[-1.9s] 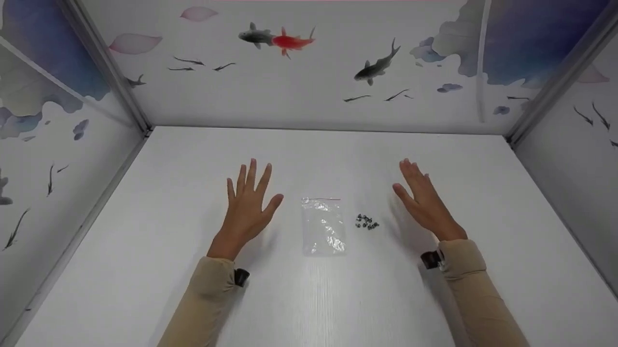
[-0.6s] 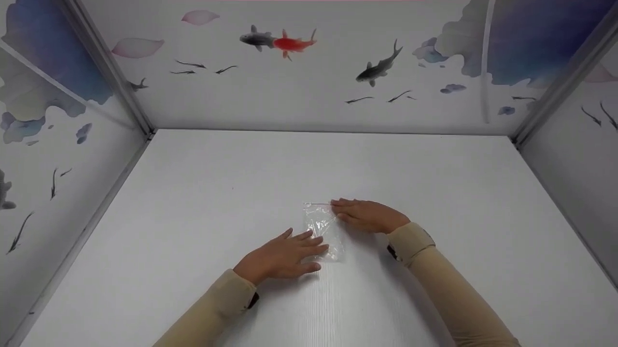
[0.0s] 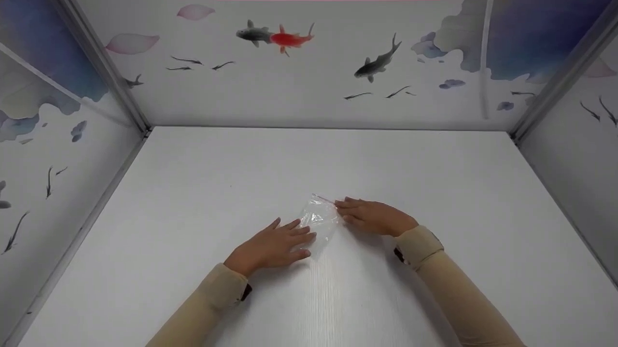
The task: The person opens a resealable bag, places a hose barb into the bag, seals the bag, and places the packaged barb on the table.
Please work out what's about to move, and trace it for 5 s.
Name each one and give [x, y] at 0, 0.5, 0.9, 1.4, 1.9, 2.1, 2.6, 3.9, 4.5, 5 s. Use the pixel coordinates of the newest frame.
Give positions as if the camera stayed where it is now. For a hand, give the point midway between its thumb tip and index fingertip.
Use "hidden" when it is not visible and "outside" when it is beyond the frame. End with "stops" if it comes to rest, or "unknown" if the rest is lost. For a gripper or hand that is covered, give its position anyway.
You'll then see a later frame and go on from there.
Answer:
clear resealable plastic bag: [316, 224] [314, 216] [311, 215] [310, 215] [312, 217] [314, 215] [305, 214] stops
left hand: [317, 244] [309, 231] [303, 223] [300, 220] [314, 216] [324, 216] [334, 215] stops
right hand: [343, 212] [346, 223] [344, 231] [342, 235] [348, 225] [350, 216] [346, 211] [340, 213] stops

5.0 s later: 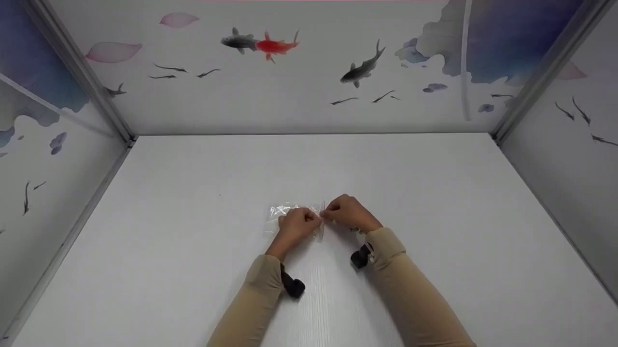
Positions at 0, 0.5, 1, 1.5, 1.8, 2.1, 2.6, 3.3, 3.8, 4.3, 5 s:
clear resealable plastic bag: [296, 219] [297, 219] [297, 220] [297, 221] [298, 220] [300, 222] [308, 222] [310, 223] [308, 228] stops
left hand: [322, 223] [324, 221] [323, 221] [321, 221] [322, 219] [322, 215] [317, 209] [312, 212] [308, 216] [306, 222] [312, 213]

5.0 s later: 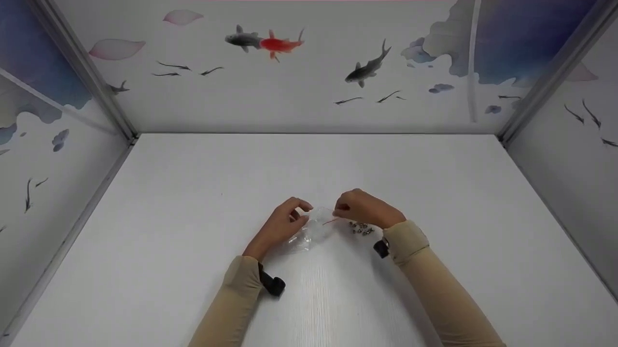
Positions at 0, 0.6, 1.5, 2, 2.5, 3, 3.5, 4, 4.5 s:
left hand: [315, 214] [322, 211] [330, 220] stops
right hand: [339, 217] [335, 216] [346, 218] [359, 219] stops

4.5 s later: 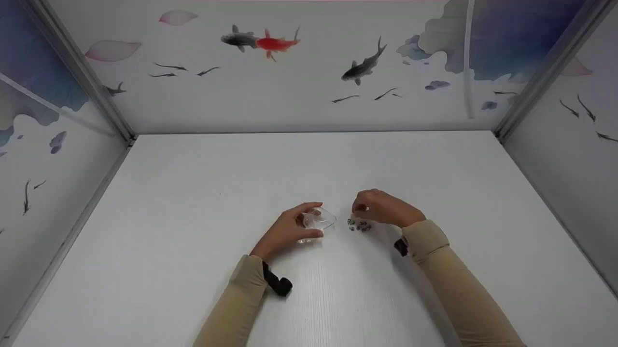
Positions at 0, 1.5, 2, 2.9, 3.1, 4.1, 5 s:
small metal hose barb: [353, 213] [330, 213] [322, 225] stops
right hand: [357, 219] [335, 216] [333, 217] [345, 216] [349, 217] [351, 222] [351, 223]

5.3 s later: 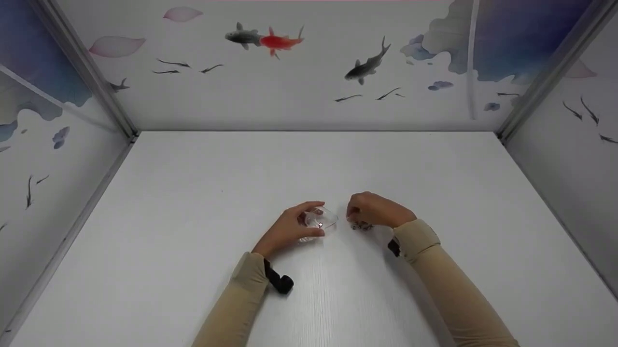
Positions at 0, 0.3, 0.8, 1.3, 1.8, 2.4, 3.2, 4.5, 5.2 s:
small metal hose barb: [350, 220] [347, 215] [341, 211] [332, 212] [328, 212] [320, 227] [320, 227] [320, 227] hidden
right hand: [352, 220] [351, 218] [346, 213] [337, 214] [334, 215] [343, 216] [357, 223] stops

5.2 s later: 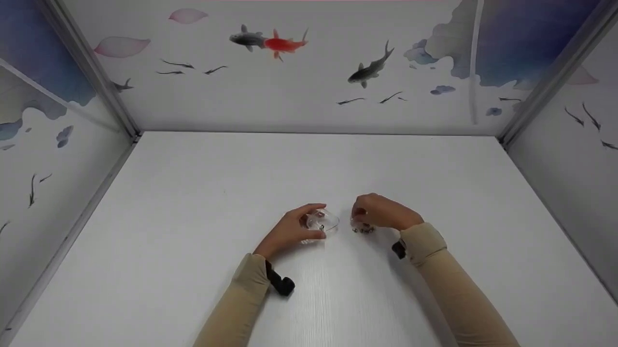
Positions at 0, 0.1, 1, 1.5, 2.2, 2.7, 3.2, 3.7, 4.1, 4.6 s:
small metal hose barb: [352, 218] [351, 217] [335, 215] [330, 218] [324, 229] stops
right hand: [357, 222] [356, 221] [341, 216] [335, 219] [340, 221] [351, 226] [357, 230] [358, 230] [358, 228] [353, 223]

